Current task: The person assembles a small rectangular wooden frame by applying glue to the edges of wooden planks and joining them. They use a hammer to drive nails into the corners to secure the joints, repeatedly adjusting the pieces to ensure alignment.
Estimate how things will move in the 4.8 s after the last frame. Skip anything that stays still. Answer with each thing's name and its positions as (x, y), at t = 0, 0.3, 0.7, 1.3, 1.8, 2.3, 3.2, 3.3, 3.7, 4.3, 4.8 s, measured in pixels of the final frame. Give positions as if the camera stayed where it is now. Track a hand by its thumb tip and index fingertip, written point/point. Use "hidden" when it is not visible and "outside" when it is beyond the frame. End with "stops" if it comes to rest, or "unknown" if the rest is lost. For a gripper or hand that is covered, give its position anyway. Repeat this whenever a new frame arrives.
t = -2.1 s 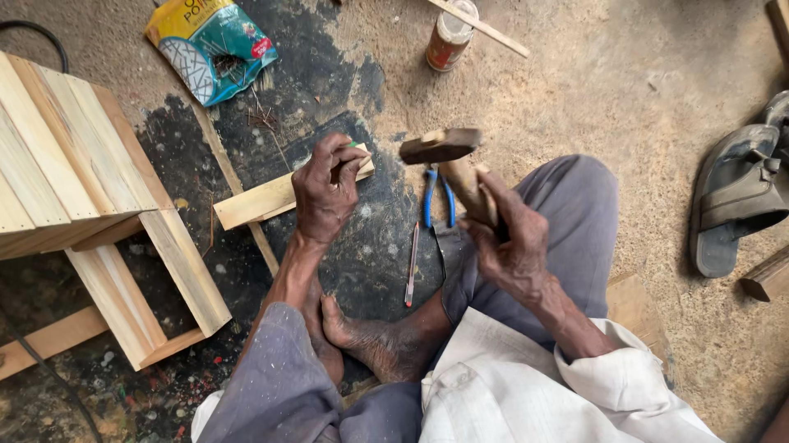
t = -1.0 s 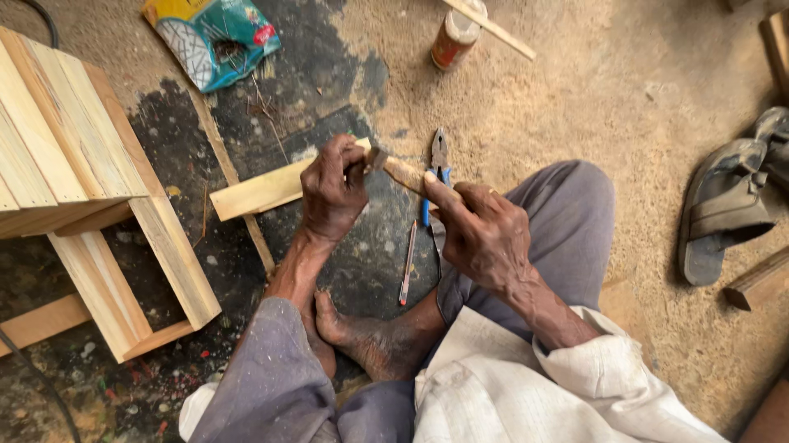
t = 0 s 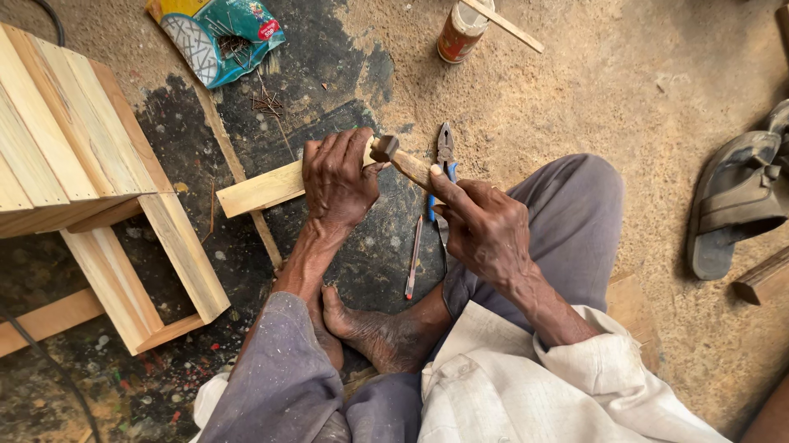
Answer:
hammer with wooden handle: (415, 170) (423, 169) (404, 174) (422, 166) (420, 159) (418, 160) (418, 162) (423, 162) (407, 164) (415, 140) (408, 147)
small rectangular wooden frame: (296, 181) (297, 181) (292, 182) (304, 176) (309, 173) (308, 173) (308, 175) (307, 173) (299, 175) (294, 175) (270, 177)
left hand: (375, 153)/(366, 127) (366, 156)/(365, 132) (362, 157)/(360, 133) (379, 147)/(371, 130) (372, 150)/(375, 126) (383, 143)/(379, 129) (375, 153)/(369, 120) (377, 150)/(365, 116) (375, 159)/(356, 117) (312, 202)/(302, 192) (227, 197)/(217, 183)
right hand: (443, 208)/(437, 174) (446, 207)/(441, 177) (443, 206)/(430, 177) (450, 196)/(441, 174) (460, 194)/(440, 164) (464, 196)/(444, 169) (451, 194)/(437, 169) (451, 186)/(435, 164) (439, 192)/(419, 165) (419, 167)/(433, 129) (401, 175)/(418, 139)

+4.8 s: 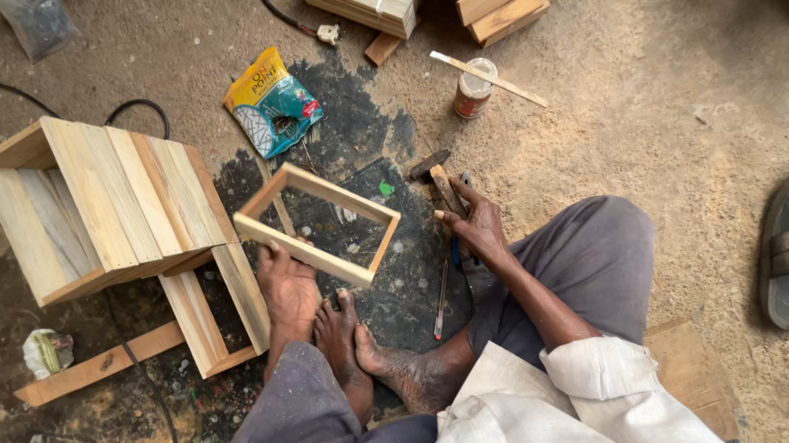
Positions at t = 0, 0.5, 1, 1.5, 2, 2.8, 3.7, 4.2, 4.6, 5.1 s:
hammer with wooden handle: (445, 188) (448, 190) (458, 197) (455, 197) (448, 191) (449, 182) (417, 184) (411, 183) (426, 173) (419, 178)
small thin nail: hidden hidden hidden (307, 176) (300, 193) (374, 180) hidden hidden (382, 159) hidden
left hand: (283, 243)/(276, 231) (342, 215)/(343, 199) (299, 176)/(304, 162) (301, 172)/(305, 168) (291, 187)/(291, 180) (374, 177)/(365, 170) (379, 176)/(365, 166) (377, 177)/(364, 167) (387, 176)/(375, 162) (394, 188)/(382, 163)
right hand: (439, 215)/(455, 180) (440, 219)/(458, 183) (452, 226)/(467, 189) (448, 229)/(464, 192) (442, 222)/(457, 186) (458, 214)/(470, 165) (447, 213)/(431, 182) (437, 214)/(423, 188) (458, 203)/(444, 179) (458, 210)/(438, 179)

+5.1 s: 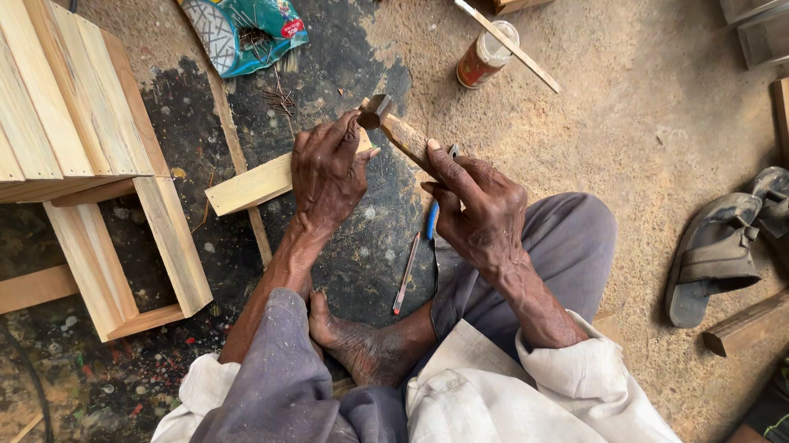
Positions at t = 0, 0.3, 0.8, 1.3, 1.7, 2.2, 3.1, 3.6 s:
hammer with wooden handle: (408, 140) (400, 141) (399, 142) (392, 143) (399, 143) (395, 144) (400, 137) (403, 142)
left hand: (364, 147)/(356, 116) (361, 150)/(360, 122) (362, 149)/(361, 121) (355, 146)/(361, 128) (351, 153)/(357, 131) (349, 153)/(355, 135) (359, 158)/(334, 95) (365, 154)/(337, 87)
right hand: (440, 182)/(432, 145) (428, 184)/(422, 146) (426, 184)/(421, 150) (425, 189)/(414, 152) (424, 180)/(415, 147) (426, 181)/(414, 147) (429, 181)/(421, 146) (429, 170)/(421, 140)

